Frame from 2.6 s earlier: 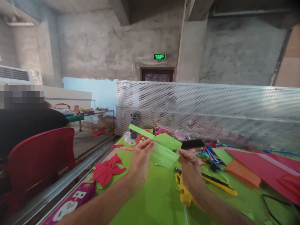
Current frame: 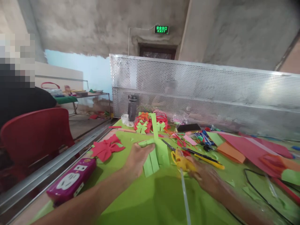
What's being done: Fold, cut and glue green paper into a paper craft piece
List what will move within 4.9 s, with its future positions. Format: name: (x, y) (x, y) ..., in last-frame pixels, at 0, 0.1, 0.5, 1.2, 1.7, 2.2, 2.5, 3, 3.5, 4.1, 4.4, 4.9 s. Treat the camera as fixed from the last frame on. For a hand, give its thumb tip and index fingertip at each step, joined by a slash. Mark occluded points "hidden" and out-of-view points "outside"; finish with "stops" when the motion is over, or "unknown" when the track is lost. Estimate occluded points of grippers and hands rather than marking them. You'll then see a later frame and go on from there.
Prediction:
yellow hot glue gun: (184, 163) (189, 156) (187, 164) (180, 169) (180, 170) (180, 171) (181, 170) (181, 173) stops
right hand: (191, 171)/(184, 158) (192, 165)/(188, 155) (178, 172)/(181, 171) (175, 175)/(181, 178) (175, 179)/(183, 181) (176, 180)/(183, 182) (177, 179)/(183, 182) (177, 181)/(183, 183) stops

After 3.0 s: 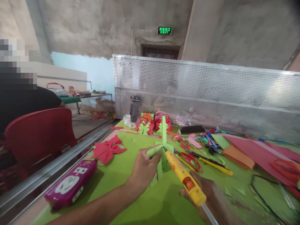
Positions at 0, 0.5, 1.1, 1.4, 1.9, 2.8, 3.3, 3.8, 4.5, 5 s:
green paper bag with strip handle: (160, 162) (160, 163) (161, 163) (160, 164) (161, 164) (163, 163) (163, 162) (170, 171) (171, 173) (166, 181)
yellow hot glue gun: (186, 179) (185, 179) (187, 180) (187, 179) (187, 179) (195, 159) (192, 171) (190, 173) stops
right hand: (182, 188)/(188, 191) (180, 187)/(189, 192) (183, 188)/(190, 193) (182, 186)/(189, 193) (182, 188)/(189, 192) (202, 167)/(198, 159) (198, 177)/(195, 167) (179, 137)/(180, 142) (184, 143)/(181, 142) (179, 153)/(173, 156)

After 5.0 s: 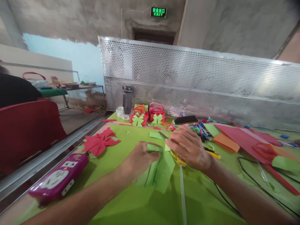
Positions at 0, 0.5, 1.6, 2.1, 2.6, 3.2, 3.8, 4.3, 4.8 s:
green paper bag with strip handle: (159, 169) (160, 169) (158, 171) (158, 173) (158, 173) (156, 160) (158, 154) stops
left hand: (161, 154)/(164, 156) (162, 155)/(164, 151) (163, 154)/(163, 153) (163, 155)/(163, 153) (164, 155)/(165, 152) (160, 145)/(158, 143) (161, 146)/(162, 150) stops
right hand: (172, 142)/(166, 144) (174, 143)/(167, 146) (169, 150)/(165, 149) (168, 152)/(164, 150) (168, 153)/(164, 151) (174, 136)/(169, 134) (162, 146)/(163, 149) (165, 147)/(167, 152) (165, 147)/(169, 152)

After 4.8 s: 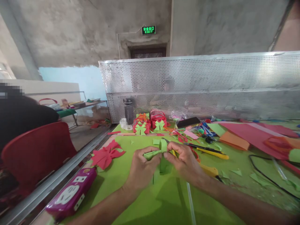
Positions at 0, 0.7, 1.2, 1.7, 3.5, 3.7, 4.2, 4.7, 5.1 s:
green paper bag with strip handle: (162, 162) (162, 162) (162, 162) (162, 161) (167, 163) (171, 161) (168, 161) (162, 151) (158, 145)
right hand: (166, 153)/(170, 157) (166, 153)/(171, 158) (166, 153)/(172, 159) (166, 153)/(171, 159) (171, 145)/(175, 152) (171, 144)/(175, 150) (169, 149)/(170, 153) (190, 130)/(186, 140) (182, 133)/(178, 135)

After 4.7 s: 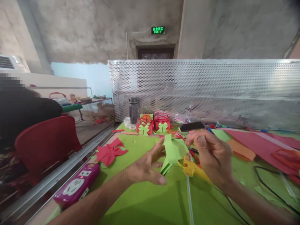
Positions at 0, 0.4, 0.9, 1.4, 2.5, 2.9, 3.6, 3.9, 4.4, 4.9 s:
green paper bag with strip handle: (166, 155) (162, 148) (168, 151) (172, 153) (165, 158) (164, 156) (165, 155) (167, 153) (171, 146) (172, 145)
right hand: (196, 137)/(190, 146) (187, 138)/(182, 140) (171, 154)/(172, 156) (167, 161)/(168, 169) (162, 173)/(167, 185) (163, 173)/(167, 184) (163, 171)/(162, 180) (165, 167)/(159, 176) (176, 164)/(170, 169) (181, 163)/(173, 168)

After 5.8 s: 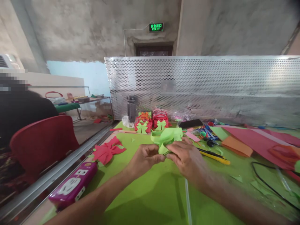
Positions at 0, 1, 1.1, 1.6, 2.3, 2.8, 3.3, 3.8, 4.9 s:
green paper bag with strip handle: (167, 139) (172, 149) (172, 150) (169, 163) (170, 158) (169, 164) (169, 167) (167, 167) (163, 165)
right hand: (168, 154)/(169, 157) (176, 138)/(176, 136) (176, 140)/(175, 139) (170, 151)/(171, 151) (172, 146)/(176, 151) (169, 156)/(169, 153) (168, 151)/(173, 158) (173, 150)/(173, 159) (170, 158)/(163, 153)

